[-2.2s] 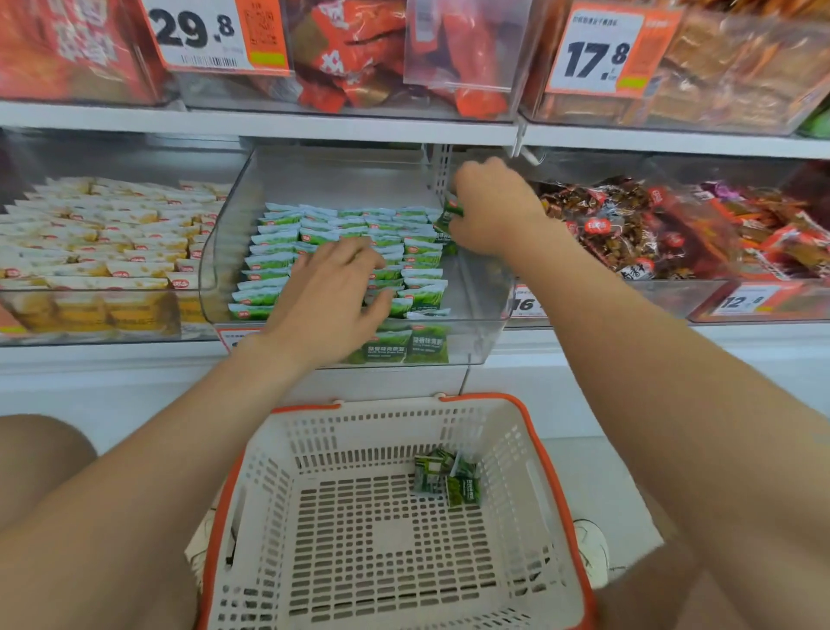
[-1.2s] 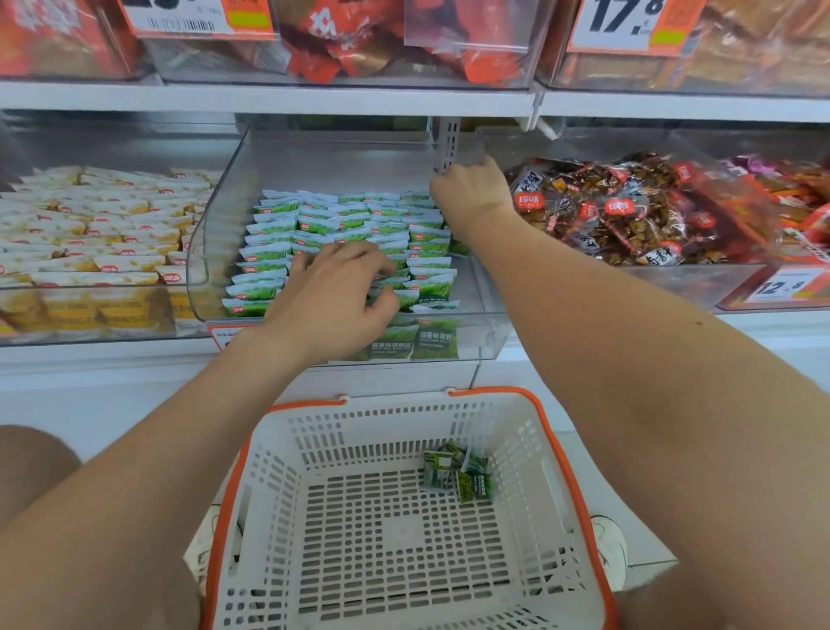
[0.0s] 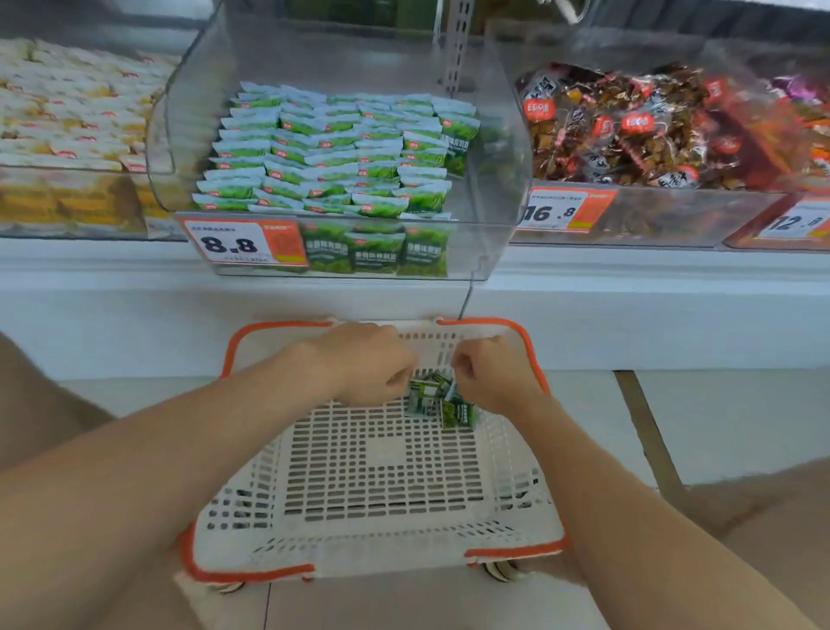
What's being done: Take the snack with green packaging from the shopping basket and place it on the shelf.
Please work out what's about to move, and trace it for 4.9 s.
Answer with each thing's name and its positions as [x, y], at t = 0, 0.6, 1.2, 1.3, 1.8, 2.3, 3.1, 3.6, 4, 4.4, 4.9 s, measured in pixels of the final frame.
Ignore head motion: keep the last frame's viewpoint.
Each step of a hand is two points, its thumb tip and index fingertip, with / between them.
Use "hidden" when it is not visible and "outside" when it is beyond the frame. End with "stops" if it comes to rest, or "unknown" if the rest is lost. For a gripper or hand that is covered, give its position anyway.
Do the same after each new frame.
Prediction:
green snack packet: [456, 414] [452, 402] [402, 381] [405, 370] [409, 285] [418, 238] hidden hidden [452, 168] [456, 143] [456, 143]
left hand: [401, 372]/[387, 383] [386, 381]/[374, 391] [391, 409]/[403, 368] [409, 397]/[404, 355] [415, 298]/[399, 266] [401, 235]/[401, 207] [383, 193]/[375, 175] [382, 194]/[376, 178] [382, 194]/[375, 182] [392, 216]/[385, 204] [367, 387]/[359, 398]
right hand: [466, 364]/[462, 374] [463, 433]/[452, 423] [411, 369]/[402, 368] [405, 360]/[391, 358] [422, 296]/[420, 295] [414, 229]/[433, 210] [470, 143]/[453, 123] [464, 135]/[448, 107] [473, 119]/[456, 103] [460, 202]/[448, 194] [462, 404]/[452, 400]

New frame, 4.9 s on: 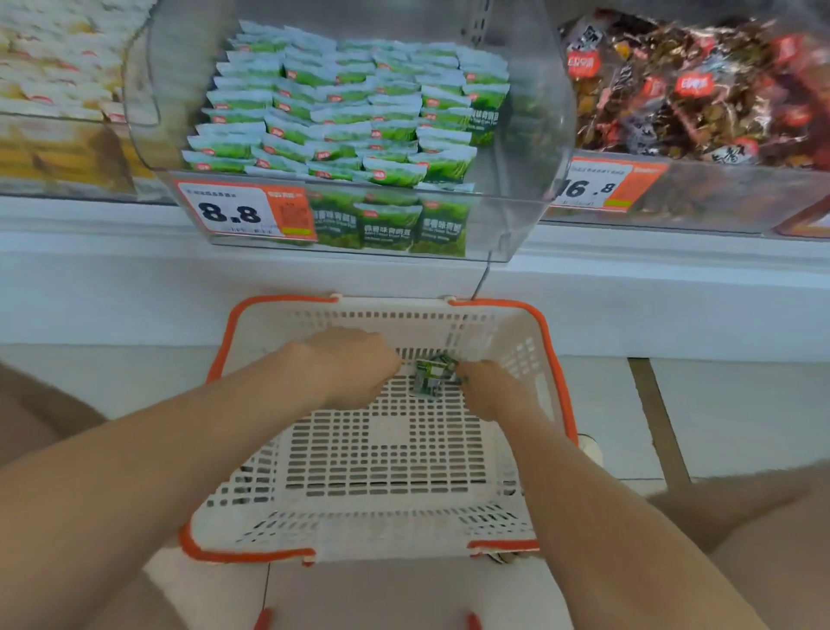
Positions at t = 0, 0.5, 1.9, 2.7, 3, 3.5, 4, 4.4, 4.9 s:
green snack packet: [456, 375] [452, 382] [517, 69] [493, 128] [486, 134] [485, 145] [487, 120] stops
left hand: [373, 370]/[364, 382] [380, 366]/[370, 377] [375, 128]/[368, 132] [378, 145]/[372, 153] [379, 145]/[374, 150] [377, 149]/[374, 153] [433, 221]/[383, 246] [403, 336]/[388, 336] [381, 349]/[369, 358]
right hand: [471, 388]/[460, 383] [441, 387]/[446, 390] [497, 86]/[507, 55] [493, 95]/[479, 58] [493, 96]/[476, 62] [484, 137]/[478, 50] [480, 147]/[488, 120] [471, 362]/[460, 353] [410, 407]/[411, 373]

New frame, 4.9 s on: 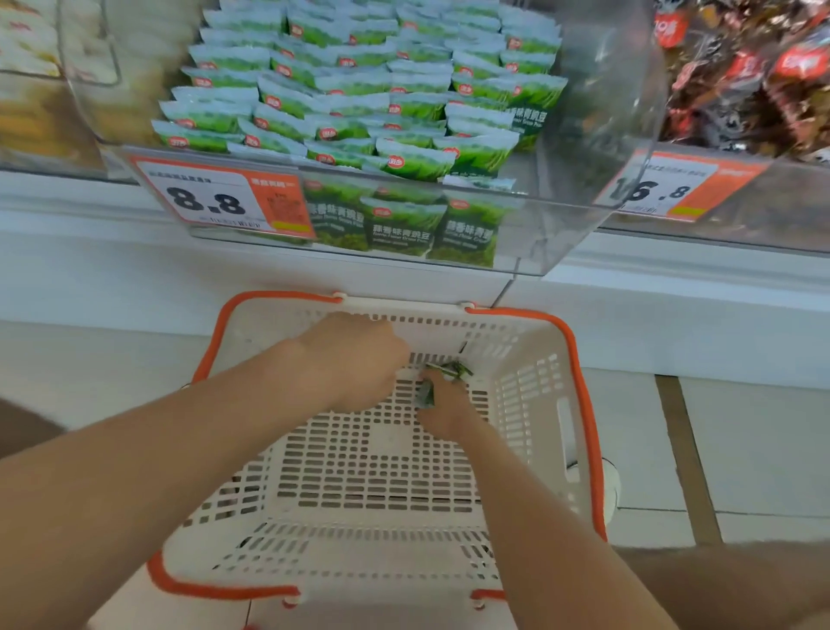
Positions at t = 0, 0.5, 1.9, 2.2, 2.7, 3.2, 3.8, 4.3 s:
green snack packet: [427, 392] [424, 365] hidden hidden [533, 119] stops
green snack packet: [453, 370] [453, 370] [453, 370] [453, 370] [453, 370] [453, 370] [455, 375] [410, 380]
left hand: [387, 362]/[374, 372] [392, 360]/[390, 335] [418, 129]/[428, 125] [417, 135]/[424, 128] [452, 270]/[445, 262] [382, 363]/[362, 380] [379, 369]/[370, 384] [406, 408]/[400, 366]
right hand: [416, 416]/[420, 378] [417, 369]/[428, 360] [548, 79]/[526, 67] [559, 76]/[524, 55] [507, 261]/[495, 253] [460, 403]/[449, 376] [433, 376]/[444, 384] [417, 381]/[418, 374]

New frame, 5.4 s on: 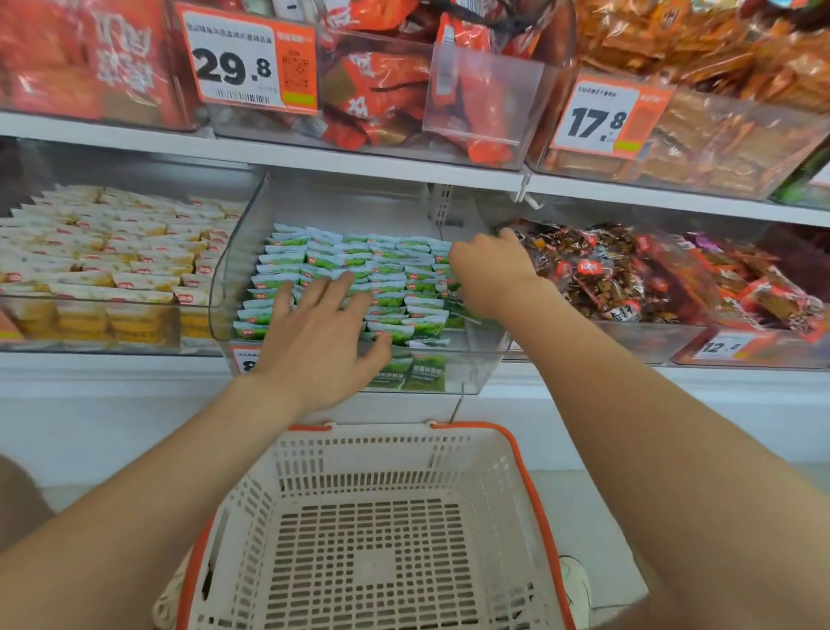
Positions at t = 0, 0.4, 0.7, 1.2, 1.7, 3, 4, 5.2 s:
left hand: [389, 331]/[371, 294] [390, 333]/[372, 297] [368, 318]/[351, 269] [351, 344]/[350, 271] [377, 347]/[373, 316] [355, 281]/[330, 249] [344, 351]/[337, 344] [135, 266]/[125, 254]
right hand: [473, 280]/[467, 271] [469, 283]/[449, 272] [369, 324]/[382, 266] [367, 324]/[375, 269] [392, 350]/[381, 271] [361, 314]/[368, 258] [385, 352]/[392, 346] [144, 265]/[138, 243]

